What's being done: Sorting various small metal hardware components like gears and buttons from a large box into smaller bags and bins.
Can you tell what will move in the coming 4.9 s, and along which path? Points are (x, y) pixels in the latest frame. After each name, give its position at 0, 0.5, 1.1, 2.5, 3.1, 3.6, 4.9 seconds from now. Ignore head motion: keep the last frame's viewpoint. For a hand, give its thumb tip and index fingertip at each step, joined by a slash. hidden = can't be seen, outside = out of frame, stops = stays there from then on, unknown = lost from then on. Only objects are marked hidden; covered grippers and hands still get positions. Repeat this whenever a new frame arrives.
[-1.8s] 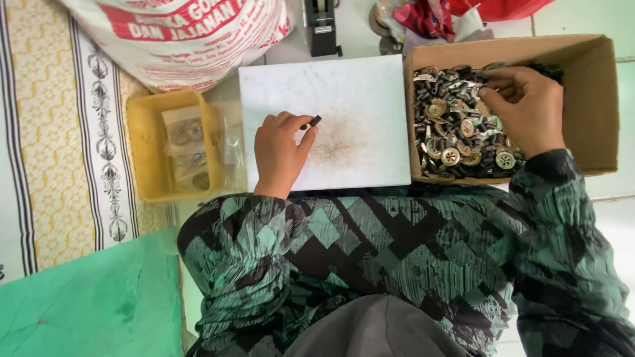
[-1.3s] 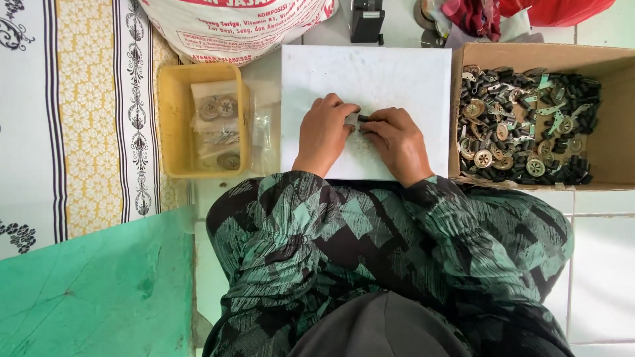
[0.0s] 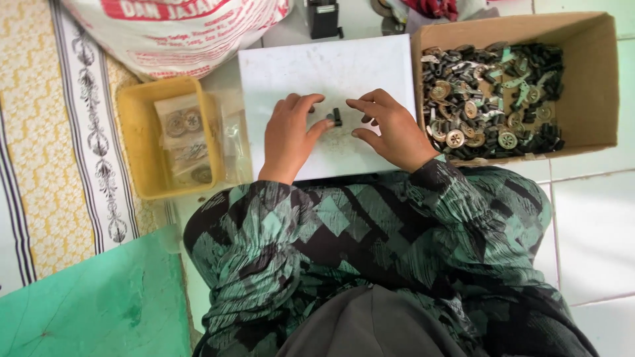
small black cylinder: hidden hidden hidden hidden (378, 112) (338, 107) (327, 114)
left hand: (330, 122)/(321, 99) (501, 82)/(507, 62) (453, 92)/(455, 97) (540, 61)/(539, 58) (309, 116)/(308, 110) (305, 128)/(306, 100) (299, 108)/(306, 96)
right hand: (357, 132)/(349, 102) (520, 84)/(518, 71) (499, 113)/(492, 106) (538, 73)/(532, 63) (380, 119)/(376, 104) (341, 118)/(330, 99) (332, 103)/(320, 98)

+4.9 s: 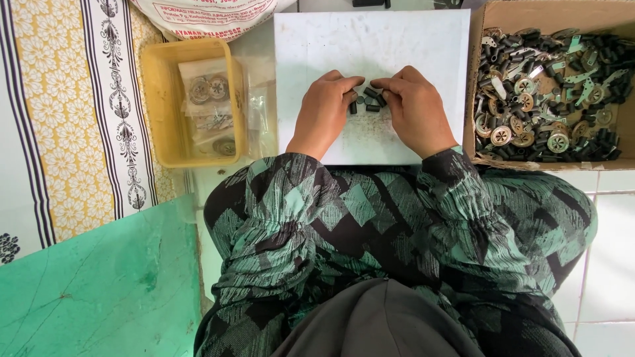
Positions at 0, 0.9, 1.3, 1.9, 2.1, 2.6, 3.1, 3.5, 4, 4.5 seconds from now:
small black cylinder: (371, 92) (371, 92) (371, 92) (371, 92) (371, 92) (371, 92) (371, 92) (371, 92) (371, 92) (378, 57)
small black cylinder: hidden hidden hidden hidden (570, 67) (518, 89) (346, 82) (347, 85) stops
small black cylinder: hidden hidden hidden hidden hidden (601, 74) (372, 121) (353, 104) (359, 113) (352, 114)
left hand: (352, 91)/(361, 79) (568, 71)/(576, 38) (527, 113)/(542, 103) (550, 81)/(558, 75) (569, 71)/(578, 62) (523, 98)/(529, 83) (351, 88)/(353, 75) (346, 81)/(353, 74) (340, 101)/(348, 75) (340, 120)/(349, 77)
right hand: (391, 90)/(377, 83) (606, 71)/(612, 52) (552, 103)/(549, 91) (570, 94)/(569, 88) (584, 80)/(587, 73) (616, 74)/(627, 64) (380, 125)/(376, 115) (361, 113)/(354, 103) (361, 120)/(354, 97) (386, 63)/(372, 46)

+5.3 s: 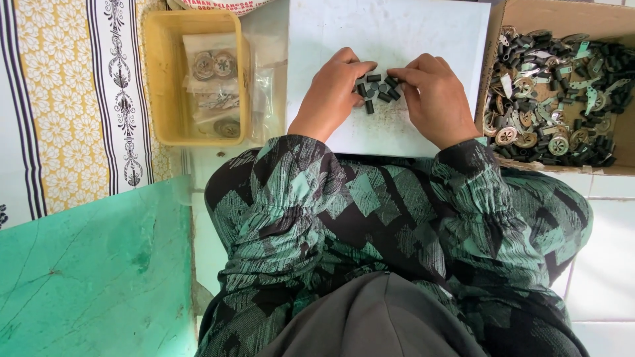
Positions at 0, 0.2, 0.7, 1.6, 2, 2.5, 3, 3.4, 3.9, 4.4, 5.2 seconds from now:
heap of mixed metal hardware: (558, 97) (558, 97) (558, 97) (558, 97) (534, 100) (530, 99) (527, 105) (528, 110) (526, 111) (546, 110) (567, 102)
left hand: (356, 99)/(373, 63) (356, 98)/(377, 67) (353, 81)/(374, 58) (595, 92)/(609, 77) (550, 95)/(545, 101) (527, 94)/(531, 93) (543, 87)/(562, 78) (548, 87)/(566, 82) (534, 91)/(548, 78) (516, 135)/(535, 107) (530, 61)/(571, 31)
right hand: (407, 82)/(391, 68) (404, 85)/(388, 71) (413, 83)/(394, 67) (596, 89)/(593, 83) (540, 104)/(550, 92) (559, 100)/(557, 94) (563, 107)/(556, 94) (557, 113)/(551, 104) (562, 108)/(555, 100) (578, 102)/(566, 92) (500, 89)/(516, 45)

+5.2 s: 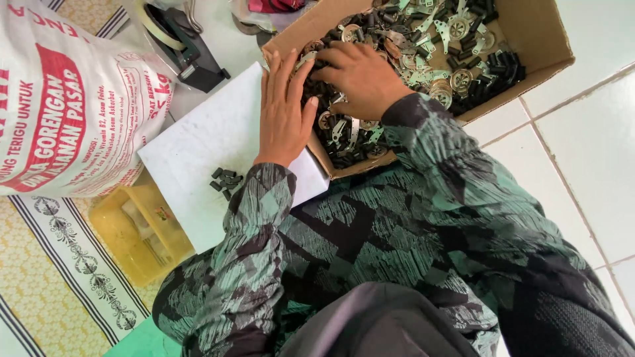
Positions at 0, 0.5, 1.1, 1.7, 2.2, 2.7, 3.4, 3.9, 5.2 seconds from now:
heap of mixed metal hardware: (407, 74) (387, 75) (388, 68) (387, 75) (386, 79) (391, 76) (385, 80) stops
left hand: (309, 97)/(312, 60) (290, 103)/(295, 54) (291, 104)/(293, 53) (286, 105)/(292, 55) stops
right hand: (333, 110)/(314, 72) (389, 106)/(368, 83) (332, 134)/(309, 101) (375, 139)/(336, 99) (404, 65)/(390, 16) (362, 108)/(357, 58) (396, 24)/(403, 18) (398, 39)/(407, 37) (381, 25)/(375, 37)

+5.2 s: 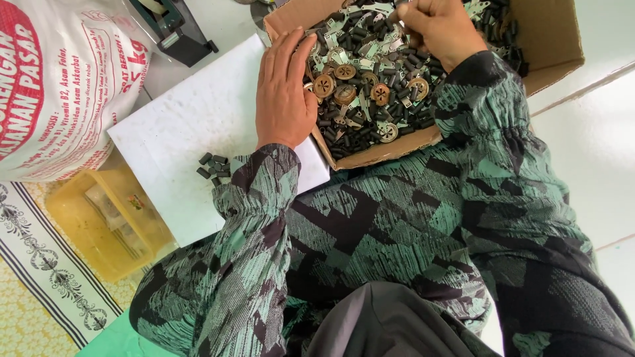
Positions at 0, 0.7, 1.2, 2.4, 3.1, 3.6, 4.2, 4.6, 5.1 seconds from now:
small black cylinder: hidden hidden hidden hidden (207, 187) hidden hidden hidden (186, 184)
small black cylinder: hidden hidden hidden hidden hidden (206, 207) (195, 199) (192, 205) (196, 205)
left hand: (297, 89)/(311, 36) (300, 91)/(313, 36) (298, 87)/(311, 36) (384, 61)/(379, 57) (221, 189)/(212, 184) (184, 192)/(184, 189) (200, 209)/(181, 180) (200, 208)/(180, 179) (205, 207)/(181, 173)
right hand: (402, 10)/(394, 24) (409, 41)/(425, 45) (403, 47)/(413, 46) outside (392, 73)/(384, 59) (198, 218)/(187, 218) (185, 215)/(167, 211) (188, 216)/(166, 217) (188, 205)/(168, 205)

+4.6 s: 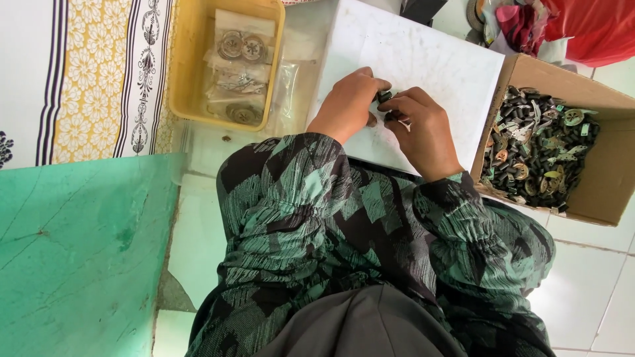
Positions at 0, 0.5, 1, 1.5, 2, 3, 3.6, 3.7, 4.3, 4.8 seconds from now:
small black cylinder: (391, 116) (405, 120) (404, 122) (404, 122) hidden hidden hidden hidden hidden hidden
heap of mixed metal hardware: (538, 149) (538, 149) (538, 149) (538, 149) (538, 149) (534, 146) (528, 144) (531, 144) (518, 142) (525, 145)
left hand: (372, 123)/(382, 89) (378, 125)/(387, 85) (377, 105)/(384, 85) (375, 94)/(383, 86) (477, 161)/(503, 126) (482, 202)/(520, 162) (477, 197)/(510, 162) (476, 196)/(509, 161) (505, 193)/(523, 159) (485, 172)/(499, 178)
right hand: (388, 122)/(382, 108) (414, 116)/(409, 102) (427, 113)/(421, 94) (449, 125)/(442, 106) (555, 182)/(565, 167) (538, 139)/(556, 119) (486, 145)/(497, 119) (491, 143)/(502, 113) (545, 150)/(561, 133) (530, 164)/(522, 137)

